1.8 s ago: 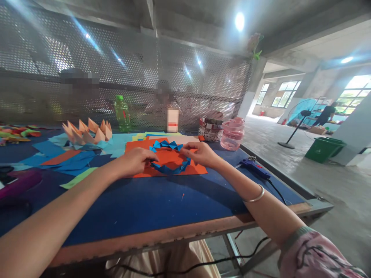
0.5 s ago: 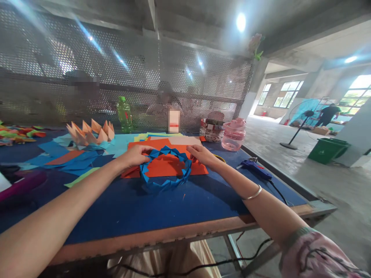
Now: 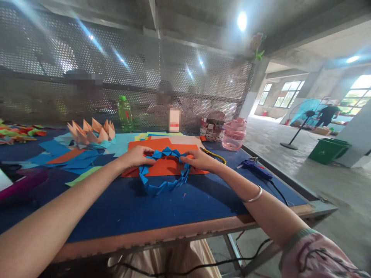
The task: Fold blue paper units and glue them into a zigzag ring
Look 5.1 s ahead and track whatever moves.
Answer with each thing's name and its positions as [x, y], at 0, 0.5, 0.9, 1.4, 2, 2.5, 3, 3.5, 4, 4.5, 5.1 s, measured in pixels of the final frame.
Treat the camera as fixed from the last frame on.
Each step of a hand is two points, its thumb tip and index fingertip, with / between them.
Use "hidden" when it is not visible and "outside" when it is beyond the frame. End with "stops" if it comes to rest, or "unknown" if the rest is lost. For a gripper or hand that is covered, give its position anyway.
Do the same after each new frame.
left hand: [156, 162]/[159, 156] [149, 162]/[156, 158] [147, 161]/[153, 161] [152, 153]/[146, 156] [153, 155]/[143, 160] [154, 153]/[143, 158] [155, 154]/[143, 159] [155, 154]/[143, 159] [154, 154]/[143, 159] [155, 154]/[145, 159] [151, 166]/[155, 163]
right hand: [180, 158]/[182, 159] [187, 163]/[179, 159] [187, 162]/[180, 161] [184, 161]/[183, 161] [189, 152]/[187, 154] [190, 147]/[189, 143] [189, 151]/[189, 141] [191, 152]/[190, 141] [191, 151]/[190, 141] [182, 152]/[180, 153] [184, 162]/[182, 155]

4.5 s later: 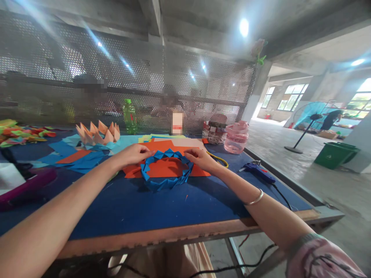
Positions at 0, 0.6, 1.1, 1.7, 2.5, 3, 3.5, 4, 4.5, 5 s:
blue zigzag paper ring: [167, 169] [168, 175] [169, 178] [168, 183] [167, 189] [165, 189] [165, 190] stops
left hand: [159, 155]/[149, 161] [154, 167]/[158, 165] [164, 165]/[163, 164] [161, 166]/[163, 166] [170, 168]/[164, 172] [166, 169]/[158, 169] [167, 170]/[157, 169] [167, 170]/[158, 169] stops
right hand: [185, 154]/[183, 155] [186, 164]/[184, 157] [187, 170]/[182, 168] [190, 169]/[181, 168] [178, 164]/[179, 167] [180, 169]/[177, 168] [181, 170]/[176, 168] [182, 170]/[178, 169] [175, 167]/[178, 171] [179, 170]/[176, 169]

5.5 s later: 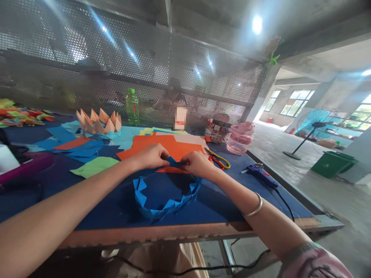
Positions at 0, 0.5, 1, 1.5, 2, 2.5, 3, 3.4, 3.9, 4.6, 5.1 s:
blue zigzag paper ring: [167, 188] [161, 179] [156, 178] [173, 153] [178, 147] [178, 147] [180, 148] [179, 150] [180, 153] stops
left hand: [168, 164]/[161, 165] [163, 160]/[160, 160] [158, 162]/[153, 162] [168, 145]/[166, 140] [175, 150]/[168, 158] [181, 156]/[176, 160] [183, 223]/[187, 211] [171, 157]/[172, 140] [171, 165]/[172, 165] [170, 172]/[172, 174] [171, 170]/[173, 171]
right hand: [182, 166]/[179, 166] [188, 158]/[179, 160] [182, 186]/[176, 185] [189, 159]/[186, 158] [190, 154]/[188, 151] [189, 154]/[187, 151] [190, 154]/[187, 151] [188, 157]/[184, 154] [181, 168]/[177, 162] [183, 172]/[178, 172] [182, 170]/[178, 169]

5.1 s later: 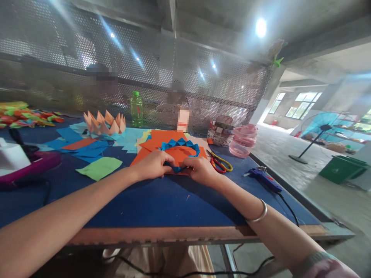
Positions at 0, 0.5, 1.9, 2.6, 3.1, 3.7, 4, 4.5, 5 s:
blue zigzag paper ring: [180, 154] [180, 153] [171, 152] [180, 150] [183, 152] stops
left hand: [172, 171]/[174, 172] [170, 150]/[171, 147] [161, 154]/[161, 151] [168, 149]/[167, 153] [166, 149]/[166, 140] [171, 165]/[173, 164] stops
right hand: [183, 171]/[179, 171] [191, 164]/[183, 164] [190, 163]/[185, 163] [202, 155]/[197, 155] [198, 151]/[194, 151] [185, 168]/[181, 164] [187, 167]/[182, 165] stops

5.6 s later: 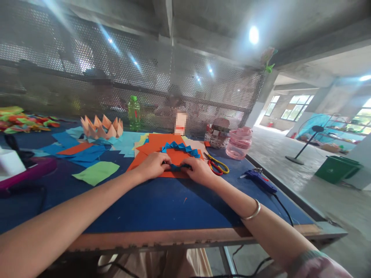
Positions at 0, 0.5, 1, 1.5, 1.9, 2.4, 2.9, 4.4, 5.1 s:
blue zigzag paper ring: [180, 156] [179, 157] [183, 143] [196, 136] [198, 137] [197, 137] [191, 140] hidden hidden
orange paper squares: [161, 141] [161, 141] [156, 137] [161, 138] [162, 138] [162, 149] [161, 162] [170, 147] [166, 138]
left hand: [170, 167]/[172, 168] [153, 146]/[155, 145] [144, 147]/[147, 145] [164, 157]/[163, 143] [161, 149]/[164, 144] [147, 162]/[154, 164] [165, 184]/[166, 177] [150, 155]/[149, 156] [138, 129]/[138, 131]
right hand: [184, 169]/[179, 167] [183, 170]/[177, 167] [189, 152]/[185, 150] [199, 142]/[197, 142] [202, 142]/[199, 142] [199, 143]/[196, 142] [190, 157]/[184, 150] [194, 154]/[194, 155] [197, 146]/[196, 146]

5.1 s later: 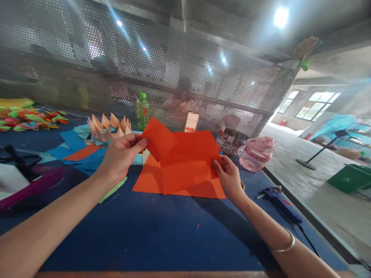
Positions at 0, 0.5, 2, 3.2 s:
orange paper squares: [182, 156] [175, 186] [179, 188] [178, 172]
left hand: [150, 142]/[149, 143] [164, 162]/[160, 164] [175, 190]/[180, 185] [168, 170]/[170, 168]
right hand: [213, 161]/[212, 159] [202, 178]/[200, 169] [195, 187]/[189, 180] [204, 169]/[203, 160]

